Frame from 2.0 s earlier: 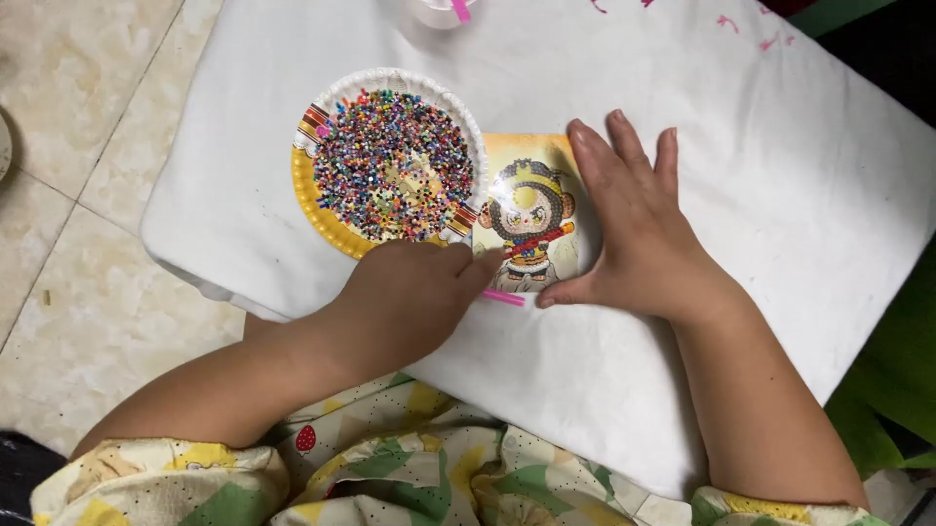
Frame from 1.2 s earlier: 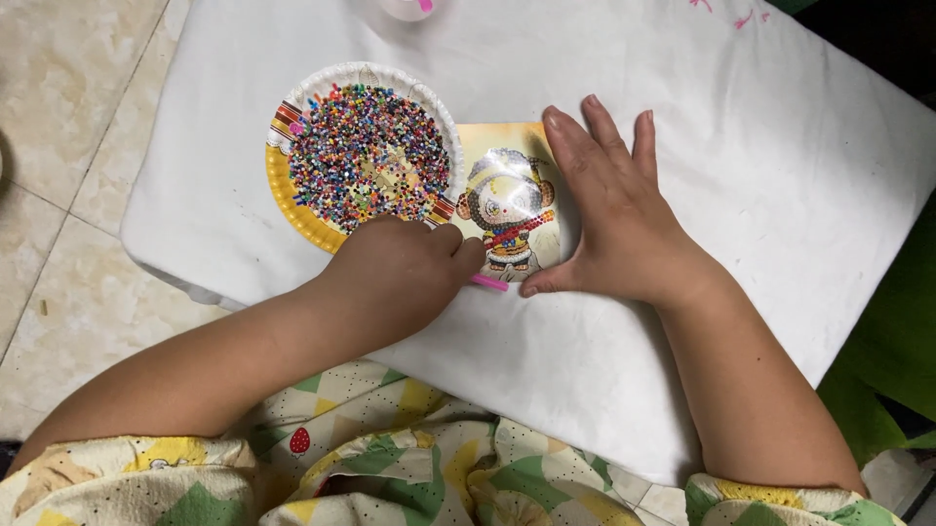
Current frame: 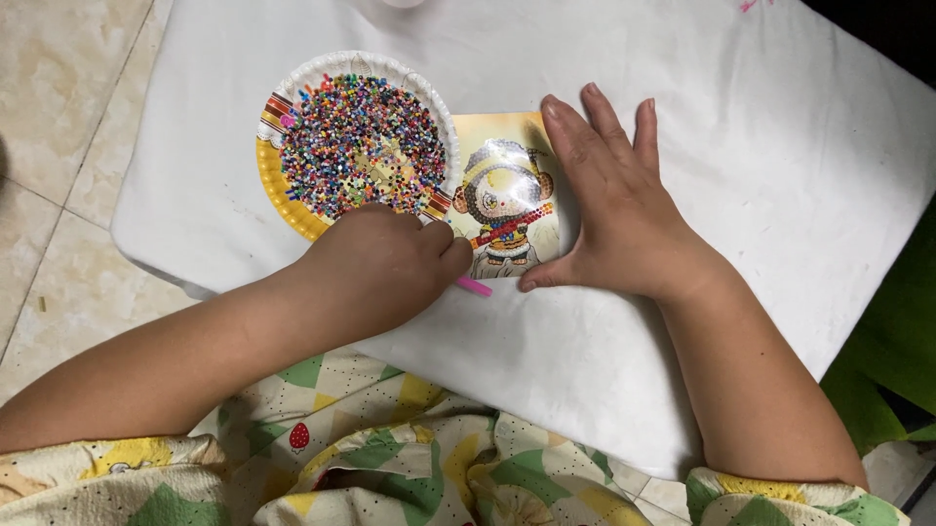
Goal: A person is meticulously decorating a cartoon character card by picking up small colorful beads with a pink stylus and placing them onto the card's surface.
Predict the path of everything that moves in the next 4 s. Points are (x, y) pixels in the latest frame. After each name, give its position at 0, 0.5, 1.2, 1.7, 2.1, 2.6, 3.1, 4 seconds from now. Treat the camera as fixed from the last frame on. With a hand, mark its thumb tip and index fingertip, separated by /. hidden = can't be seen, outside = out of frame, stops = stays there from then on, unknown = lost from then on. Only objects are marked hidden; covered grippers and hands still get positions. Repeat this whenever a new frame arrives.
pink stylus pen: (456, 281) (442, 302) (433, 320) (425, 245) (468, 274) (428, 254) (450, 307) (374, 205)
left hand: (418, 259)/(431, 267) (397, 283)/(417, 282) (369, 318)/(405, 301) (384, 231)/(403, 231) (430, 233)/(430, 265) (387, 241)/(390, 237) (408, 285)/(424, 289) (353, 206)/(344, 204)

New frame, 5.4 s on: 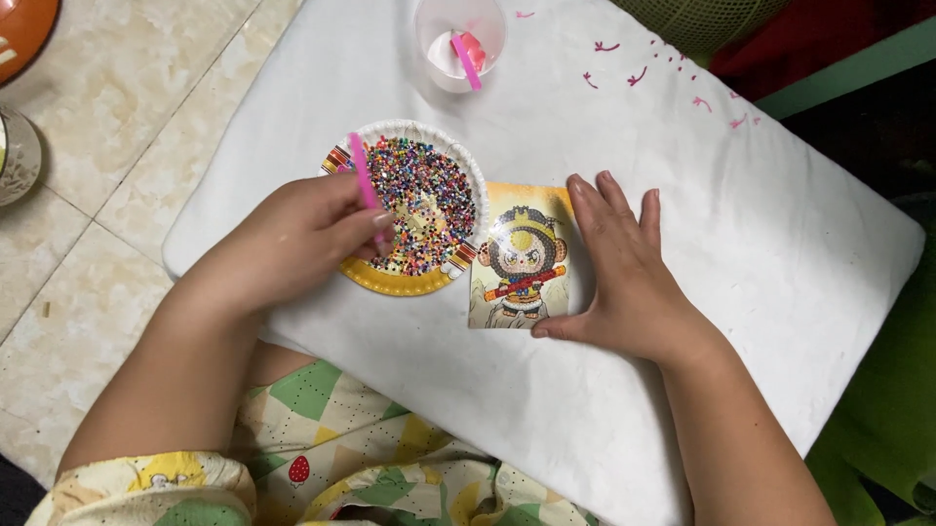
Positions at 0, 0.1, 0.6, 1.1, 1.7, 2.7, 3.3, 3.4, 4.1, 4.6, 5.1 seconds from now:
pink stylus pen: (367, 190) (382, 168) (298, 98) (368, 154) (301, 120) (346, 187) (490, 191) (515, 192) (515, 194) (507, 182) (430, 227)
left hand: (386, 216)/(388, 244) (398, 192)/(406, 215) (344, 117)/(351, 125) (386, 191)/(393, 196) (353, 147)/(352, 143) (376, 209)/(371, 189) (511, 221)/(499, 220) (529, 221)/(514, 220) (526, 220)/(512, 218) (525, 205)/(521, 198) (438, 257)/(410, 258)

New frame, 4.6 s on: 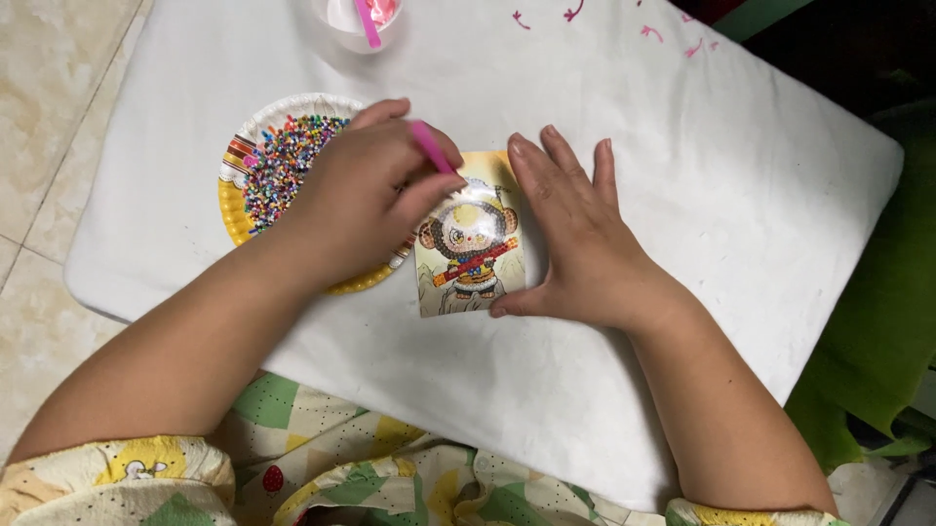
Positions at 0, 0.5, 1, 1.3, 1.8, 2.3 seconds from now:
pink stylus pen: (436, 155) (358, 217) (343, 181) (327, 154) (276, 117) (280, 123)
left hand: (459, 179)/(456, 170) (372, 248)/(339, 255) (365, 202)/(359, 234) (352, 178)/(357, 193) (308, 136)/(320, 142) (306, 134)/(323, 149)
right hand: (497, 318)/(514, 147) (499, 321)/(516, 151) (503, 313)/(514, 150) (505, 327)/(512, 156) (511, 336)/(513, 163) (512, 337)/(515, 164)

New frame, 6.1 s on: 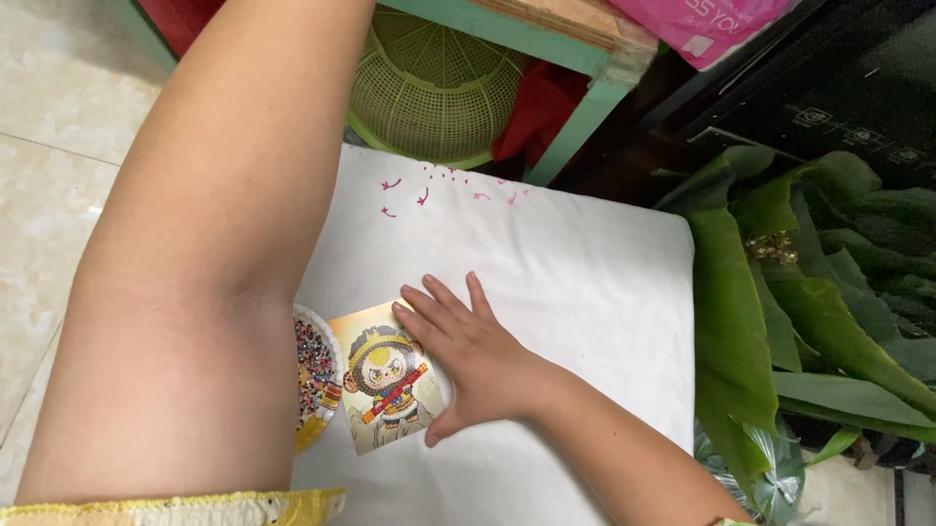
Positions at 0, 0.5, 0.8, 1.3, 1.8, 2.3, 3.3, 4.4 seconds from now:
pink stylus pen: hidden hidden hidden (136, 310) (187, 310) (196, 309) (346, 337) (287, 324)

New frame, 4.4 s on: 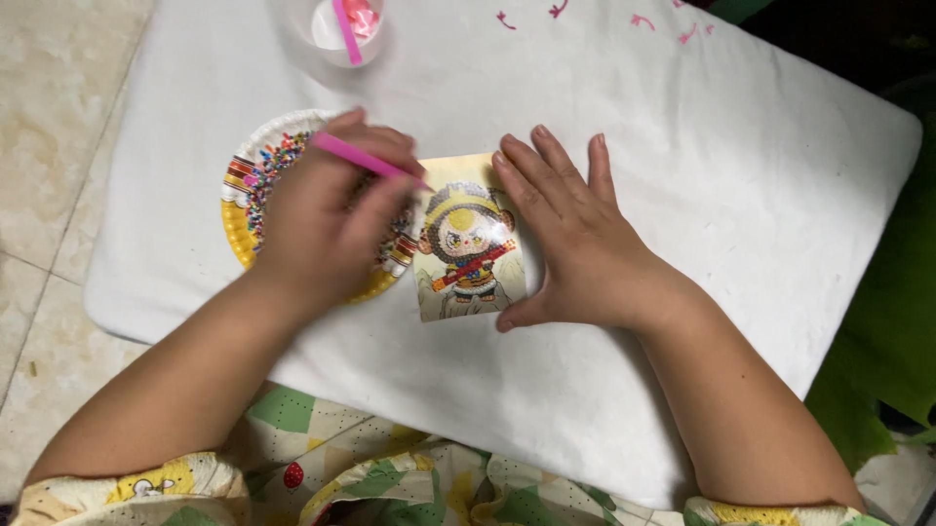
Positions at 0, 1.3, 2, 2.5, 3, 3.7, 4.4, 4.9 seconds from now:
pink stylus pen: (371, 164) (264, 113) (211, 97) (323, 213) (231, 139) (255, 137) (255, 138) (233, 135)
left hand: (404, 177)/(409, 169) (292, 130)/(286, 124) (246, 104)/(232, 100) (330, 231)/(334, 232) (244, 137)/(253, 137) (273, 132)/(276, 141) (270, 132)/(274, 141) (248, 130)/(268, 145)

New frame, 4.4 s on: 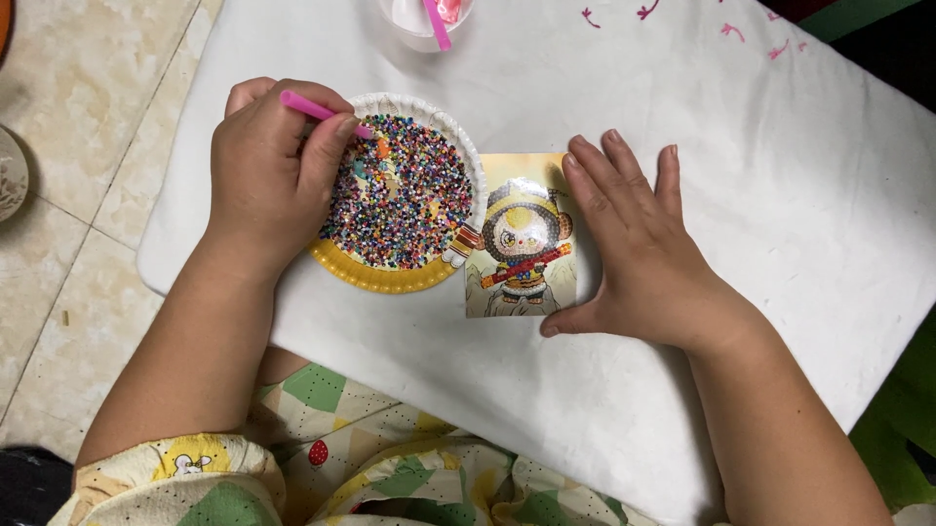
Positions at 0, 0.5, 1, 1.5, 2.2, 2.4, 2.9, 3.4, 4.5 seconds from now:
pink stylus pen: (328, 115) (307, 110) (304, 106) (297, 108) (338, 119) (340, 119) (337, 116) (337, 114) (292, 90)
left hand: (344, 110)/(344, 120) (323, 106)/(338, 123) (318, 99)/(313, 98) (311, 98)/(306, 103) (362, 119)/(355, 125) (361, 119)/(356, 120) (359, 115)/(357, 120) (356, 115)/(352, 116) (314, 86)/(298, 82)

